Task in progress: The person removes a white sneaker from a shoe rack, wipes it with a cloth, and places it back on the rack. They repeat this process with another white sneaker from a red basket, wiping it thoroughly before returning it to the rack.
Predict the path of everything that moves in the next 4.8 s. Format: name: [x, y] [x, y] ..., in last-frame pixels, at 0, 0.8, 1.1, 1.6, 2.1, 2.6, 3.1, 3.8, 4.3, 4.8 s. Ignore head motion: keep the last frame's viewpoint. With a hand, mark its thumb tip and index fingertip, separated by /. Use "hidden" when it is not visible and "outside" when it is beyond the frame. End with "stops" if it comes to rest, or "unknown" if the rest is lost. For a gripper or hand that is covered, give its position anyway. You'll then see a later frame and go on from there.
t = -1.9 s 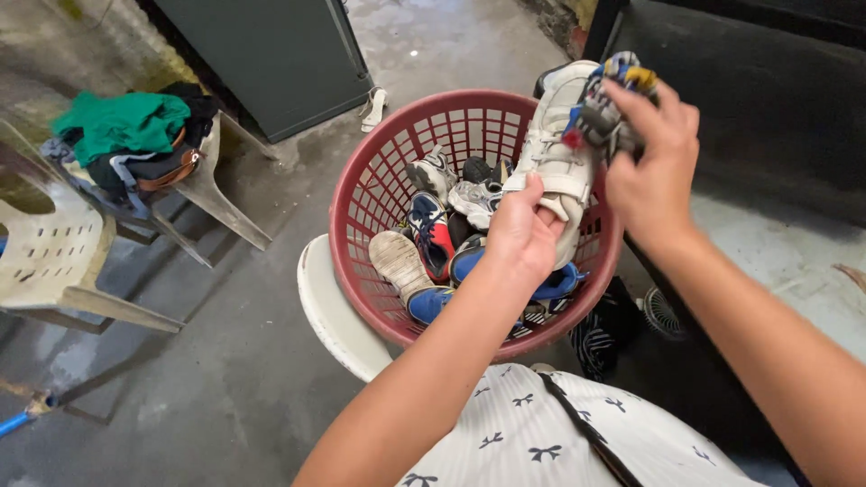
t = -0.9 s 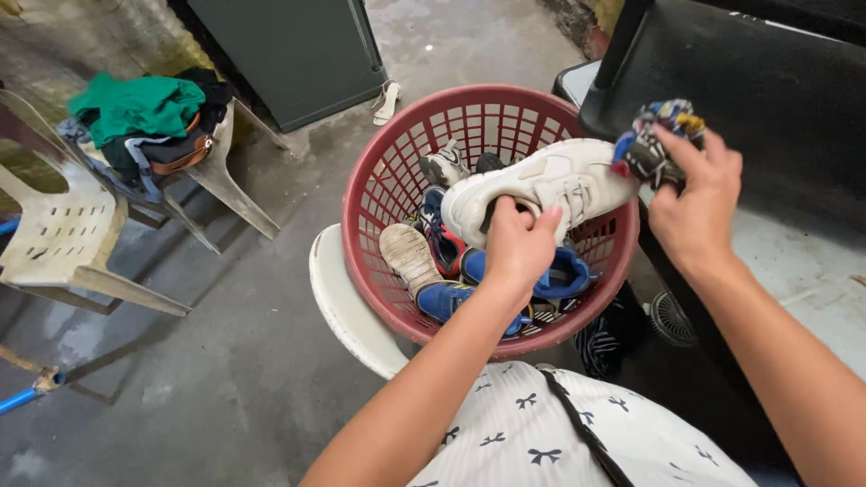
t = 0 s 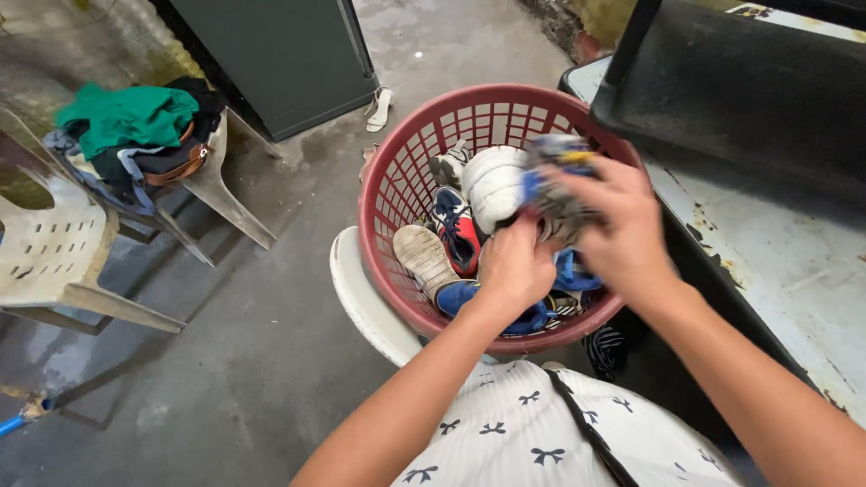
white sneaker with strap: [506, 187] [540, 209] [515, 195] [544, 214] [557, 230] [581, 228] [613, 223] [583, 173] [598, 164] [566, 176]
multicolored patterned cloth: [559, 184] [625, 201] [566, 210] [666, 258] [617, 200] [619, 190] [670, 162] [697, 179] [688, 211] [682, 174]
left hand: [554, 245]/[544, 228] [557, 259]/[555, 235] [552, 266]/[552, 253] [521, 260]/[543, 238] [558, 279]/[566, 252] [550, 196]/[589, 201] [567, 166]/[609, 185] [599, 182]/[610, 178] [585, 173]/[598, 162] [616, 207]/[628, 184]
right hand: [593, 219]/[551, 172] [641, 244]/[616, 181] [594, 259]/[553, 195] [678, 279]/[665, 229] [637, 236]/[622, 179] [639, 233]/[601, 192] [688, 210]/[661, 177] [697, 237]/[671, 185] [681, 248]/[665, 201] [691, 240]/[666, 180]

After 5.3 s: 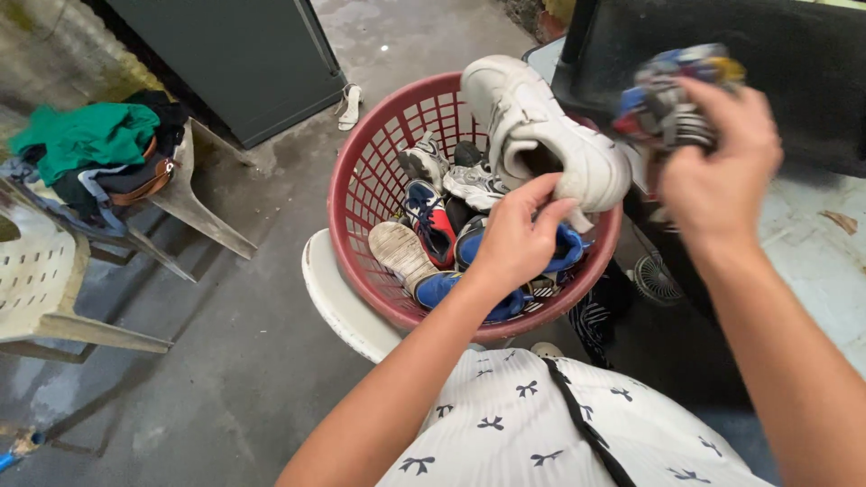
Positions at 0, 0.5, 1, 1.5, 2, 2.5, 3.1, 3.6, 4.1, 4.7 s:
white sneaker with strap: [544, 133] [570, 163] [581, 191] [588, 197] [532, 229] [515, 246] [529, 230] [519, 239] [523, 233] [490, 199]
multicolored patterned cloth: [677, 108] [610, 152] [621, 152] [630, 184] [598, 166] [554, 205] [581, 170] [567, 185] [584, 174] [544, 188]
left hand: [569, 203]/[569, 182] [554, 231]/[563, 215] [564, 251]/[576, 230] [569, 257]/[584, 239] [478, 276]/[497, 276] [491, 220]/[499, 228] [507, 235]/[502, 237] [497, 249]/[505, 252] [506, 240]/[506, 242] [539, 224]/[525, 205]
right hand: [689, 146]/[671, 86] [643, 181]/[604, 129] [633, 183]/[618, 133] [662, 205]/[632, 158] [620, 184]/[598, 145] [585, 220]/[559, 188] [613, 191]/[581, 152] [602, 210]/[566, 173] [619, 193]/[580, 157] [572, 202]/[535, 173]

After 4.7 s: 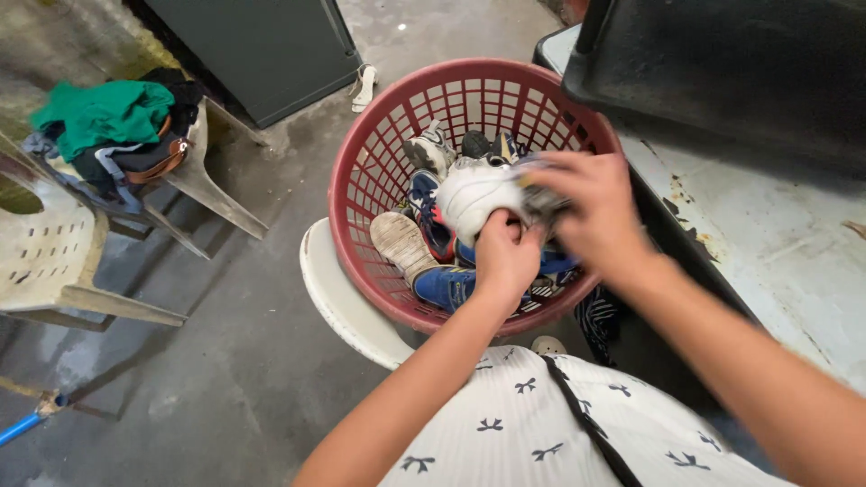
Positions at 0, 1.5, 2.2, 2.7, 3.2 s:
white sneaker with strap: [484, 200] [550, 188] [552, 166] [556, 138] [547, 145]
multicolored patterned cloth: [539, 193] [673, 152] [583, 186] [579, 202] [566, 210]
left hand: [535, 228]/[521, 207] [516, 208]/[515, 202] [530, 181]/[538, 178] [516, 165]/[532, 158] [497, 172]/[524, 164]
right hand: [568, 208]/[528, 177] [704, 186]/[673, 142] [619, 234]/[572, 188] [619, 240]/[571, 200] [606, 244]/[558, 211]

